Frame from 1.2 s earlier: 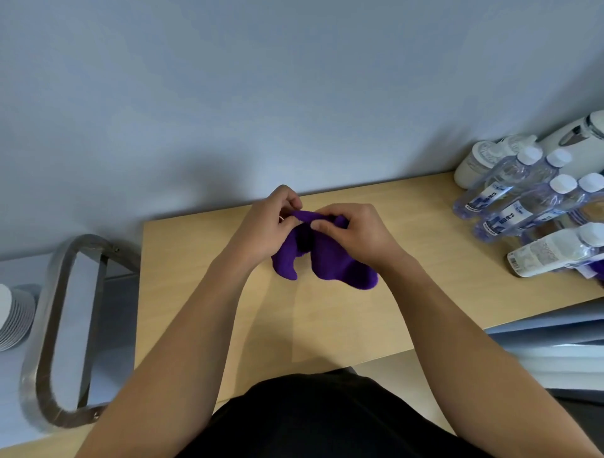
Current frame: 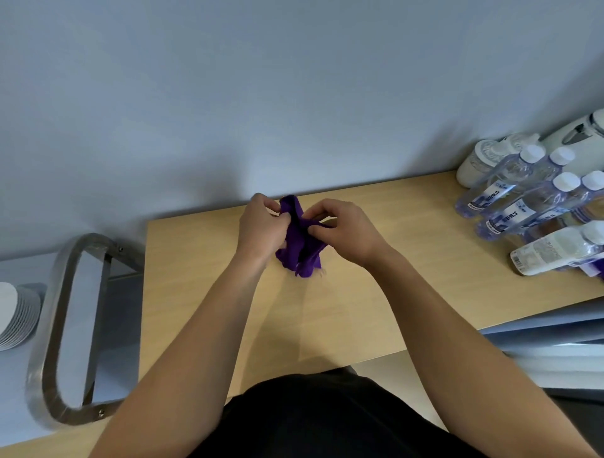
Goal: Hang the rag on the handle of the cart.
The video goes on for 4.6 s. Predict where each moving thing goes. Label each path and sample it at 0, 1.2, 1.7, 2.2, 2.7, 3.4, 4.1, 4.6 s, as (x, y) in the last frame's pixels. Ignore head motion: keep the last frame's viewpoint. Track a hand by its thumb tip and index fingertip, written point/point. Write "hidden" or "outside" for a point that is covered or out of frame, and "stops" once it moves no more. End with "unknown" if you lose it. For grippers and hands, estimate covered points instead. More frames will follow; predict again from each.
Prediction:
purple rag: (300, 240) (283, 244) (247, 288) (288, 306) (268, 344) (73, 411) outside (47, 330)
left hand: (284, 216)/(279, 209) (261, 235)/(257, 217) (248, 263)/(239, 231) (286, 309)/(279, 283) (243, 336)/(238, 327) (35, 424)/(37, 410) outside (1, 307)/(5, 305)
right hand: (314, 229)/(306, 219) (334, 224)/(312, 210) (244, 275)/(255, 244) (294, 277)/(293, 264) (295, 316)/(301, 316) (99, 350)/(97, 345) (40, 330)/(44, 325) (85, 286)/(95, 277)

